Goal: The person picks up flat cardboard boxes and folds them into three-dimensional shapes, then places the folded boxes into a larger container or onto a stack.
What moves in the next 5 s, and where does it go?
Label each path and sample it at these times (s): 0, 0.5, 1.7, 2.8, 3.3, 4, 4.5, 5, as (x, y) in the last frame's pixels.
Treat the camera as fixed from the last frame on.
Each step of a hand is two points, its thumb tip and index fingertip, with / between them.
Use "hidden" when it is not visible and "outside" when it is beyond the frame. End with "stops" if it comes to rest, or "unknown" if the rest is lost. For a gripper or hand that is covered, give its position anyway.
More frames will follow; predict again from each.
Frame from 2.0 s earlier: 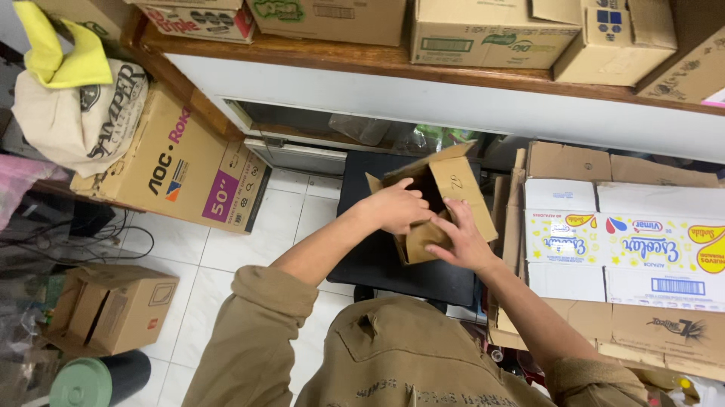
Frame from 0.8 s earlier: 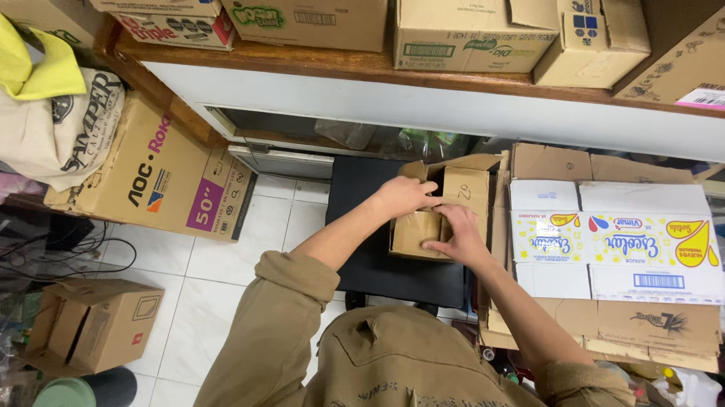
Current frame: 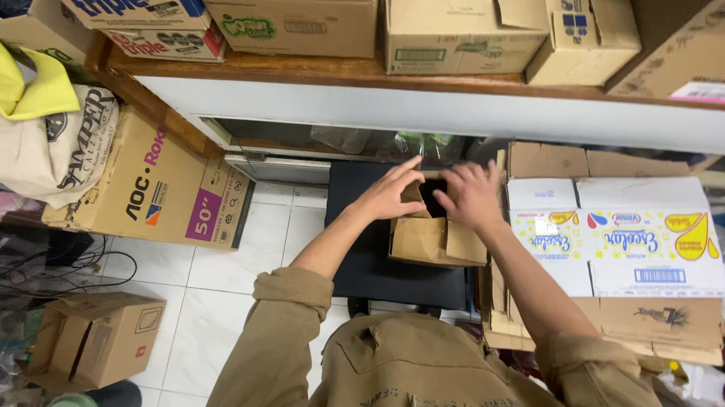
small brown ZURU cardboard box: (439, 220) (443, 219) (447, 195) outside outside stops
white and yellow Escolar cardboard box: (614, 237) (614, 237) (614, 237) (614, 237) (614, 237) (607, 241) (526, 221) (397, 223)
left hand: (427, 208)/(428, 173) (425, 220)/(419, 184) (375, 218)/(375, 197) (415, 15)/outside (479, 189)/(468, 172) (502, 227)/(493, 217) (404, 212)/(403, 188) (308, 211)/(324, 211)
right hand: (438, 196)/(442, 179) (474, 210)/(487, 190) (493, 219)/(486, 185) outside (645, 190)/(654, 184) (701, 262)/(711, 266) (605, 272)/(621, 247) (460, 270)/(478, 243)

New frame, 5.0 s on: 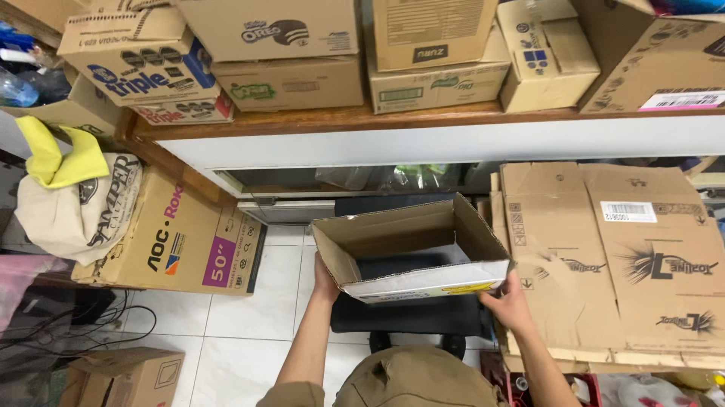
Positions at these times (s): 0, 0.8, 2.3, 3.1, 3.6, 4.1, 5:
white and yellow Escolar cardboard box: (410, 251) (402, 257) (406, 269) (410, 265) (412, 260) (415, 261) (418, 266)
left hand: (325, 248)/(339, 246) (367, 285)/(341, 243) (371, 269)/(369, 224) (342, 262)/(337, 244) (364, 324)/(366, 279) (371, 271)/(361, 269) (380, 280)/(356, 264)
right hand: (478, 292)/(493, 264) (474, 269)/(482, 255) (446, 248)/(437, 229) (387, 294)/(381, 272) (389, 309)/(383, 278) (393, 304)/(391, 281) (452, 254)/(477, 247)

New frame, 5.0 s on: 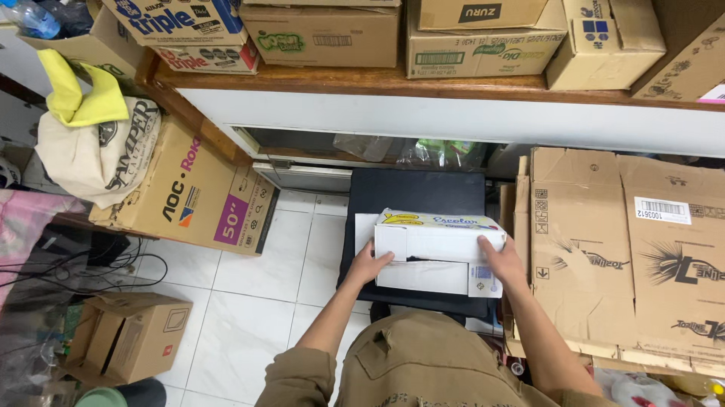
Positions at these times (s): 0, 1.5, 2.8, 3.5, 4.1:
left hand: (396, 253)/(372, 235) (388, 263)/(362, 228) (399, 219)/(401, 216) (369, 258)/(374, 223) (403, 250)/(400, 235)
right hand: (473, 235)/(499, 231) (480, 253)/(505, 233) (466, 240)/(457, 203) (394, 278)/(387, 246) (398, 289)/(396, 263)

